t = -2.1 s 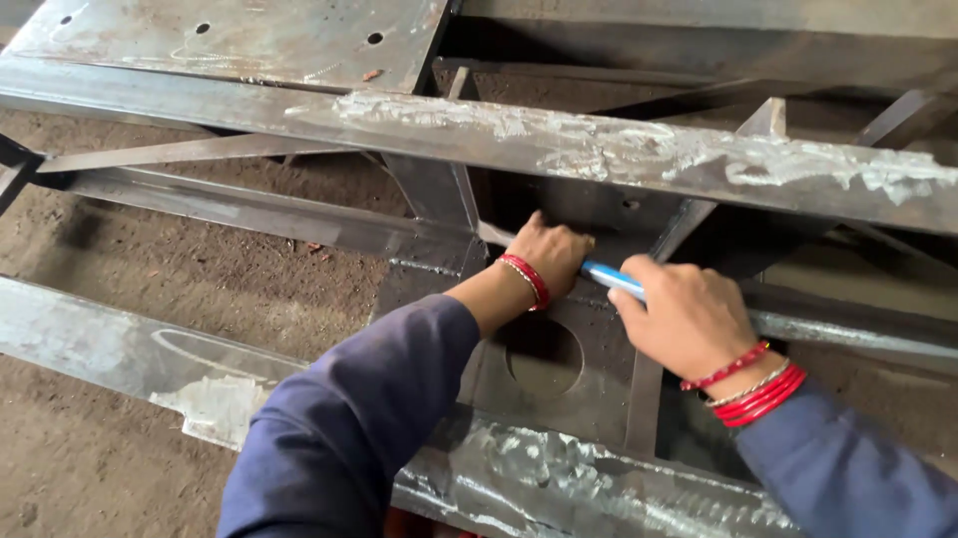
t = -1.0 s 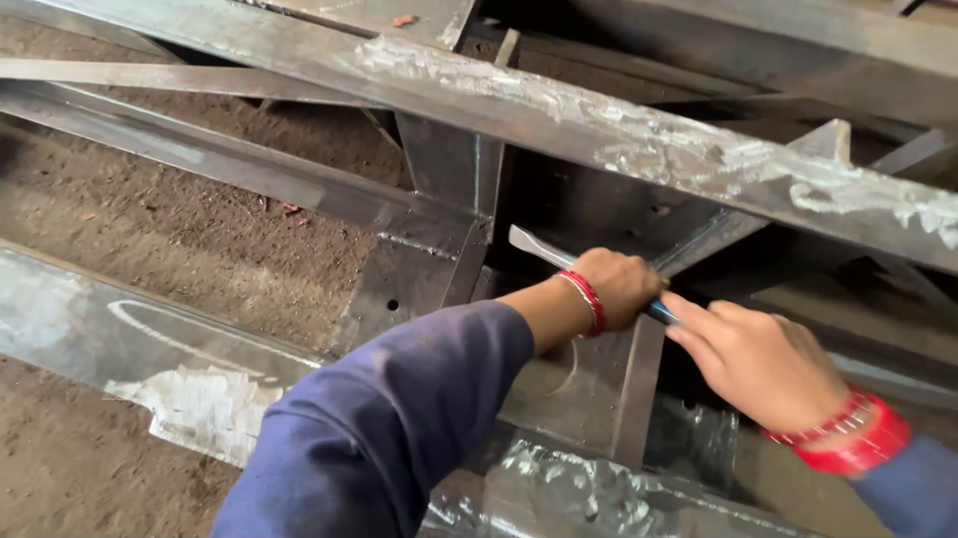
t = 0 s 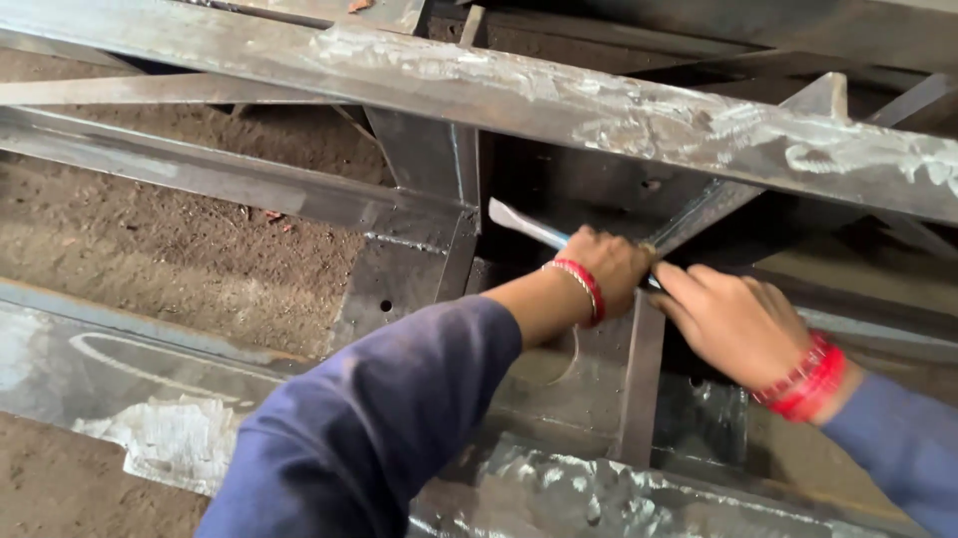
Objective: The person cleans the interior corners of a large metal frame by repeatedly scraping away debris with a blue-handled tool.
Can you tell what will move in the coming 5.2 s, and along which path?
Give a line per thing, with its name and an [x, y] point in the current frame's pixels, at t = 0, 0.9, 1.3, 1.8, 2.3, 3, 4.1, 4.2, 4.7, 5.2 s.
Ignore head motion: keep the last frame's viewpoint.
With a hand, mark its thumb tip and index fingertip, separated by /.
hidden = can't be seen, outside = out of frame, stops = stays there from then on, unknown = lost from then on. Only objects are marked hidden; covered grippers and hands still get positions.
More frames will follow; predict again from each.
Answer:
blue-handled metal chisel scraper: [602, 259] [620, 251] [669, 293] [660, 298] [602, 290] [543, 242] [575, 234] [579, 256] [645, 301] [614, 310]
left hand: [634, 285]/[639, 261] [655, 272]/[658, 253] [688, 320]/[690, 296] [680, 305]/[692, 291] [628, 310]/[631, 289] unknown
right hand: [662, 303]/[666, 275] [679, 295]/[675, 280] [714, 340]/[725, 323] [710, 341]/[714, 314] [650, 331]/[660, 311] [517, 271]/[521, 260] unknown

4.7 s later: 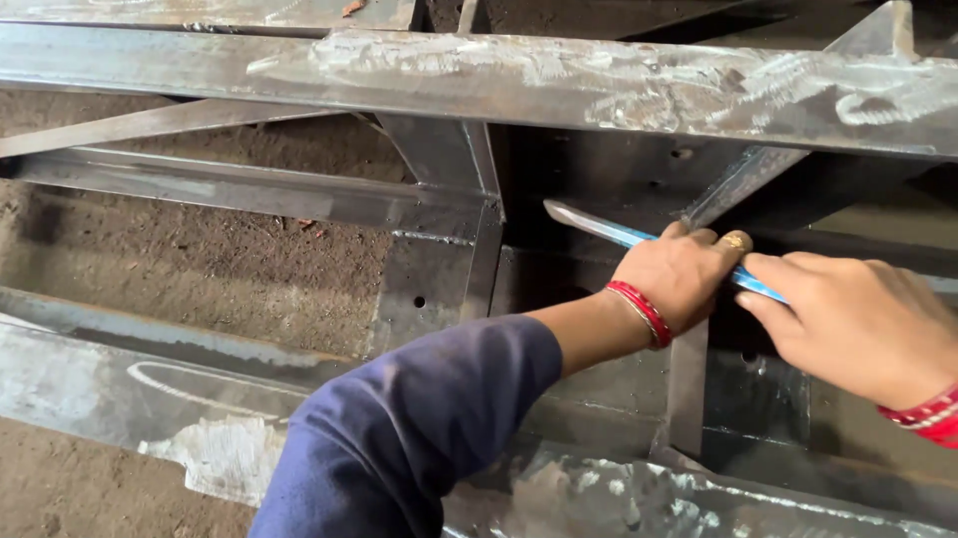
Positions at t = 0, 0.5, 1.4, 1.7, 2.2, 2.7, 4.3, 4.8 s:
blue-handled metal chisel scraper: [696, 262] [659, 272] [653, 240] [713, 254] [694, 249] [704, 252] [646, 303] hidden
left hand: [700, 283]/[727, 247] [690, 300]/[691, 279] [682, 256]/[680, 245] [723, 254]/[722, 249] [711, 254]/[706, 248] [708, 260]/[711, 246] [654, 317]/[658, 314] [643, 305]/[654, 293]
right hand: [741, 300]/[750, 270] [710, 306]/[730, 303] [696, 270]/[717, 272] [754, 286]/[769, 280] [733, 281]/[753, 276] [742, 280]/[743, 250] [702, 344]/[700, 306] [679, 342]/[658, 308]

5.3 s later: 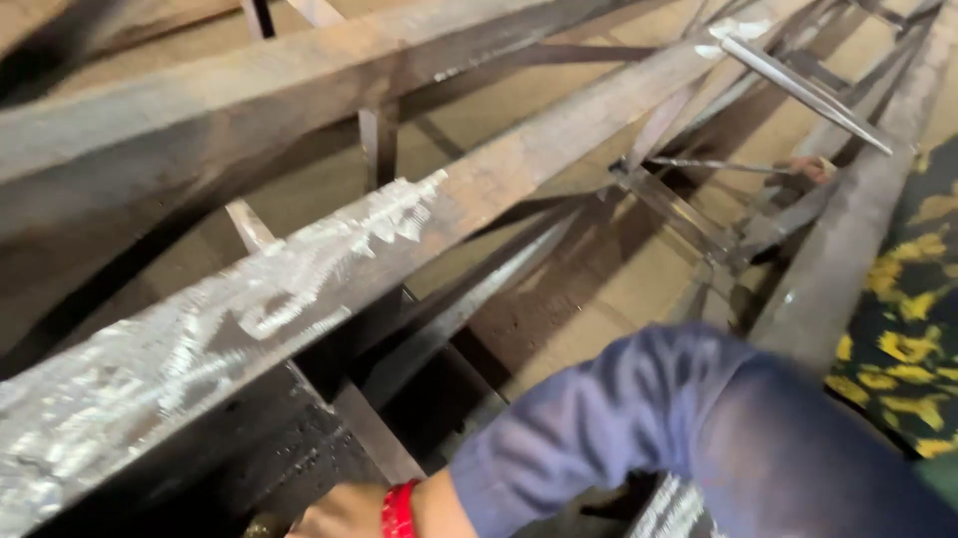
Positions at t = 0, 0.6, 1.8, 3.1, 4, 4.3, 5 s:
blue-handled metal chisel scraper: hidden outside [209, 531] outside outside outside outside
left hand: outside/[267, 520] outside/[285, 509] [252, 515]/[259, 495] outside/[191, 526] [150, 526]/[154, 479] [210, 537]/[196, 506] [122, 524]/[110, 494]
right hand: outside outside/[285, 531] [289, 535]/[249, 517] outside outside outside outside

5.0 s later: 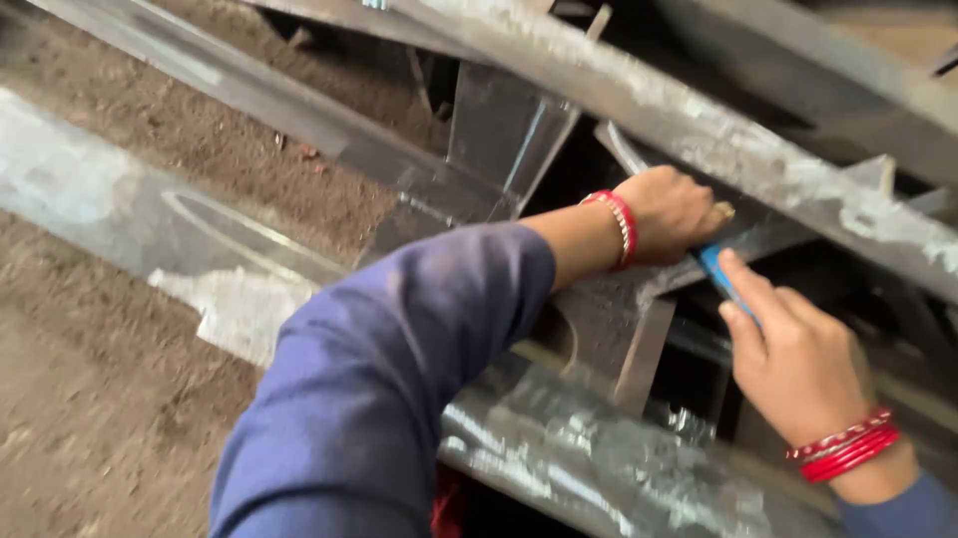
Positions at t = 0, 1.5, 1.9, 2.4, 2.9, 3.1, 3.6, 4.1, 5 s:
blue-handled metal chisel scraper: [692, 239] [649, 250] [669, 297] [689, 303] [762, 287] [766, 287] [722, 276] [720, 259] [728, 308]
left hand: [699, 228]/[709, 213] [641, 264]/[660, 250] [655, 306]/[660, 283] [633, 276]/[622, 256] [787, 275]/[726, 279] [795, 257]/[746, 274] [727, 242]/[718, 253] [702, 281]/[697, 259] [711, 319]/[710, 303]
right hand: [726, 303]/[720, 249] [695, 320]/[690, 271] [726, 372]/[714, 334] [742, 385]/[730, 345] [807, 355]/[808, 333] [804, 362]/[807, 336] [773, 349]/[784, 339] [768, 346]/[783, 354] [731, 372]/[727, 368]

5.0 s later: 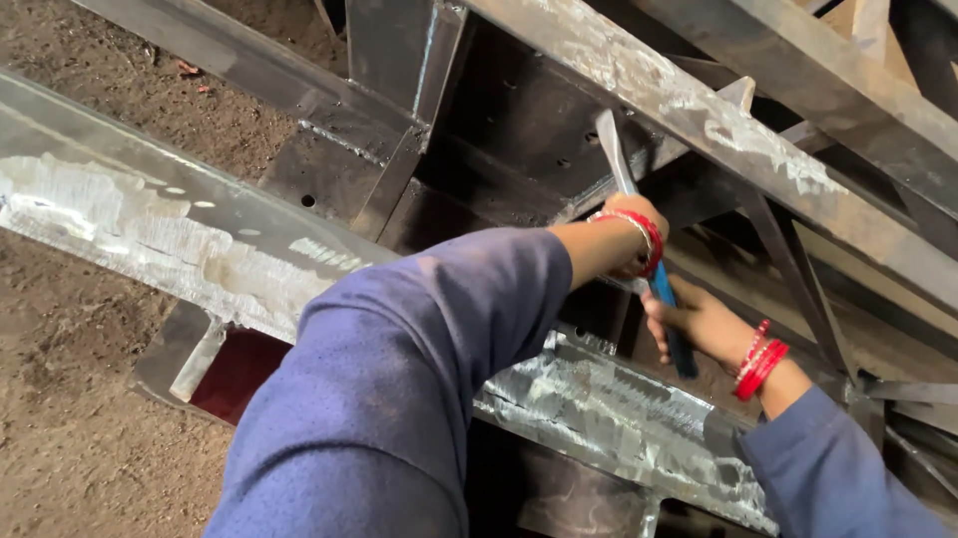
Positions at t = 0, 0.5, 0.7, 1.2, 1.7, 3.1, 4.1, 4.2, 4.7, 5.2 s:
blue-handled metal chisel scraper: [647, 247] [640, 243] [633, 241] [640, 193] [652, 213] [664, 211] [647, 188] [665, 211] [639, 189] [630, 170]
left hand: [631, 259]/[630, 244] [622, 264]/[622, 249] [612, 252]/[612, 238] [637, 208]/[618, 199] [647, 204]/[631, 199] [660, 183]/[651, 195] [645, 194]/[633, 179] [638, 228]/[643, 217] [634, 151]/[612, 156] [630, 142]/[593, 151]
right hand: [647, 303]/[644, 302] [632, 303]/[636, 309] [627, 306]/[635, 309] [656, 266]/[664, 265] [665, 270]/[675, 275] [693, 275]/[704, 268] [672, 230]/[683, 236] [697, 260]/[707, 273] [667, 234]/[680, 241] [654, 224]/[669, 218]

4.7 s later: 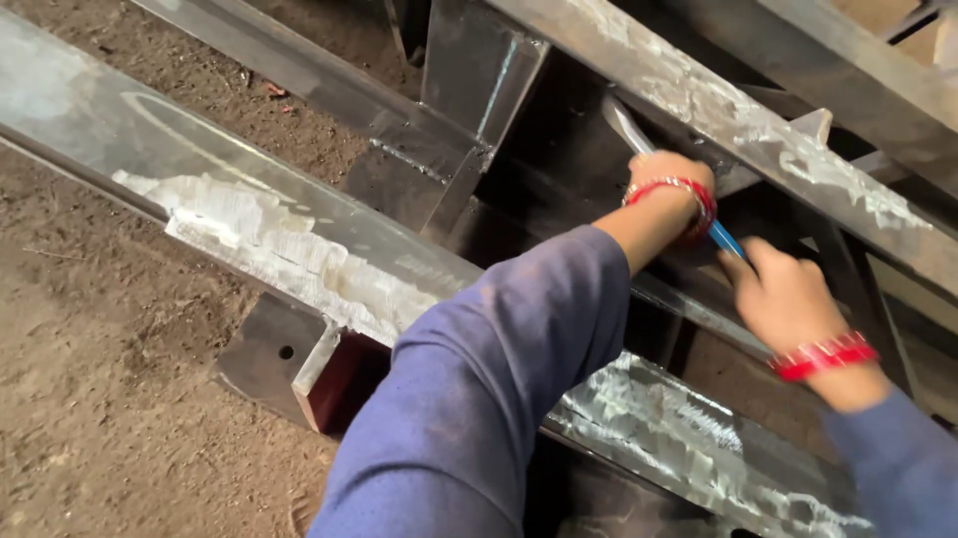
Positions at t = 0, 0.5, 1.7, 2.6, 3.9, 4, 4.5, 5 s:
blue-handled metal chisel scraper: [696, 209] [687, 190] [701, 224] [701, 224] [708, 228] [693, 227] [683, 243] [671, 237]
left hand: [691, 172]/[667, 176] [687, 163]/[648, 172] [687, 236]/[680, 216] [647, 239]/[648, 215] [719, 239]/[684, 234] [706, 254]/[682, 237] [685, 275]/[671, 252] [688, 251]/[664, 243]
right hand: [727, 254]/[739, 260] [713, 243]/[729, 238] [733, 273]/[733, 234] [763, 280]/[764, 245] [749, 264]/[761, 249] [734, 262]/[743, 245] [710, 276]/[722, 250] [693, 276]/[705, 248]

